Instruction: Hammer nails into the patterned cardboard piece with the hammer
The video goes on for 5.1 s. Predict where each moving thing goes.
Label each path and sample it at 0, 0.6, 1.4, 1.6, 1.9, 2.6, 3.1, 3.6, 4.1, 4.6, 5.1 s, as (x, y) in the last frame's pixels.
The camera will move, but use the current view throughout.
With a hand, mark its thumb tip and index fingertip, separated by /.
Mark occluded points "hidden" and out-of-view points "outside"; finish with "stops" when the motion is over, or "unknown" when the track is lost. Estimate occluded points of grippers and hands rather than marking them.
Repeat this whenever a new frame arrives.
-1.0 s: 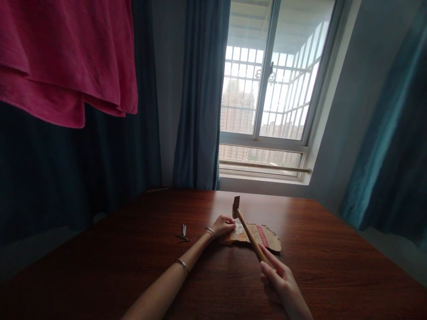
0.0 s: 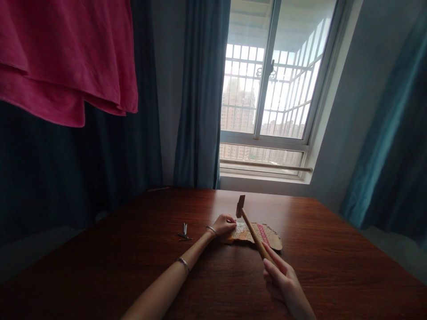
wooden-handled hammer: (255, 238) (256, 240) (258, 238) (275, 241) (305, 248) (310, 255) (307, 258) (307, 259) (310, 265) stops
right hand: (265, 258)/(263, 244) (265, 260)/(263, 246) (270, 260)/(267, 246) (284, 261)/(283, 250) (310, 270)/(312, 261) (319, 277)/(319, 270) (317, 280)/(320, 274) (318, 286)/(318, 277) (316, 280)/(323, 269) (259, 226)/(256, 222) (254, 229)/(252, 224)

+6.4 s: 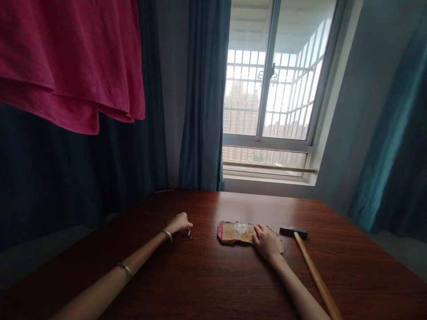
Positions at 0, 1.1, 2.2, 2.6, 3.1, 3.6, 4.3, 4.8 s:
small metal nail: (189, 230) (222, 216) (248, 226) (249, 225) (239, 222) stops
left hand: (191, 227)/(188, 228) (224, 216)/(222, 218) (233, 212)/(234, 208) (236, 221)/(236, 209) (234, 222)/(236, 210) (232, 224)/(236, 210) (241, 224)/(241, 222) (243, 224)/(241, 224)
right hand: (256, 232)/(254, 227) (255, 225)/(252, 222) (250, 226)/(248, 225) (251, 225)/(249, 224) (242, 219)/(239, 219) (243, 222)/(239, 223) (242, 225)/(239, 226) (242, 225)/(239, 228)

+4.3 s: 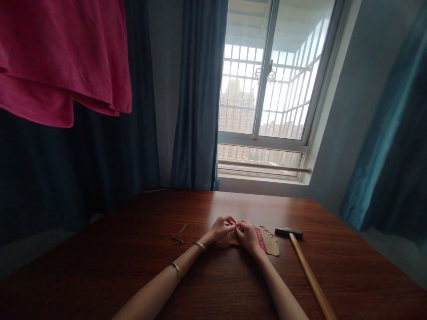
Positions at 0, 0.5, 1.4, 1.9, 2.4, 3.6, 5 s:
wooden-handled hammer: (306, 268) (306, 268) (306, 268) (295, 260) (284, 251) (248, 244) (248, 244)
right hand: (237, 227)/(234, 229) (237, 228)/(234, 230) (301, 271)/(309, 262) unknown

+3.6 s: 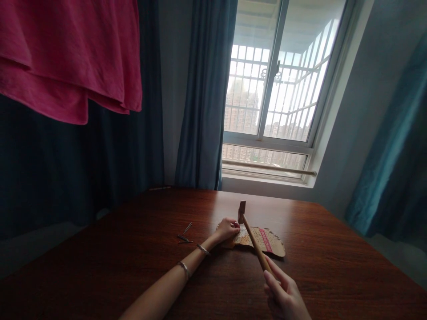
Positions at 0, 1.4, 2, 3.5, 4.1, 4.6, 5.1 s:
wooden-handled hammer: (255, 244) (255, 245) (258, 242) (255, 243) (255, 243) (270, 244) (309, 258)
right hand: (266, 269)/(264, 257) (265, 268)/(261, 256) (267, 266)/(264, 254) (265, 266)/(262, 254) (264, 266)/(261, 255) (278, 270)/(277, 258) (320, 284)/(321, 278)

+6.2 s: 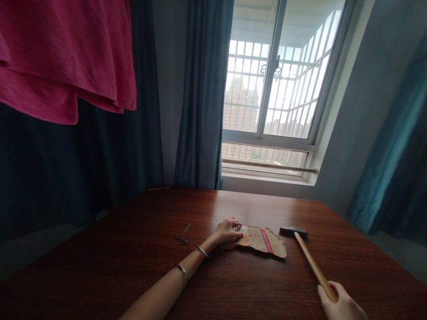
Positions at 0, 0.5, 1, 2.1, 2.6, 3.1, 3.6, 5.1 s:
wooden-handled hammer: (311, 261) (315, 271) stops
small metal nail: (186, 228) (186, 228) (186, 228) (186, 225) (199, 215) (244, 221) (250, 226) (241, 227)
left hand: (243, 235)/(242, 227) (243, 235)/(242, 227) (240, 233)/(239, 217) (188, 231)/(188, 226) (200, 220)/(197, 219) (245, 221)/(244, 222) (251, 226)/(249, 227) (239, 226)/(242, 214)
right hand: (323, 285)/(325, 286) (310, 272)/(313, 261) (251, 247)/(247, 231) (250, 247)/(247, 231) (251, 247)/(248, 229) (253, 228)/(249, 226) (252, 228)/(249, 225) (243, 225)/(241, 225)

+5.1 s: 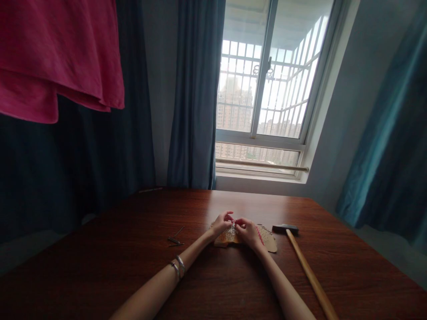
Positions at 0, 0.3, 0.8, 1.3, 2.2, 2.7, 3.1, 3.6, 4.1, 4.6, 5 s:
wooden-handled hammer: (304, 265) (304, 265) (304, 265) (304, 265) (306, 262) (259, 247) (258, 241) (257, 240) (254, 243) (253, 240) (257, 239)
left hand: (232, 225)/(235, 213) (238, 225)/(237, 219) (237, 224)/(237, 224) stops
right hand: (236, 224)/(234, 224) (238, 225)/(236, 227) (238, 227)/(236, 229) (286, 246)/(287, 239) (312, 279)/(312, 286) (271, 266)/(264, 261) (267, 257)/(263, 246) stops

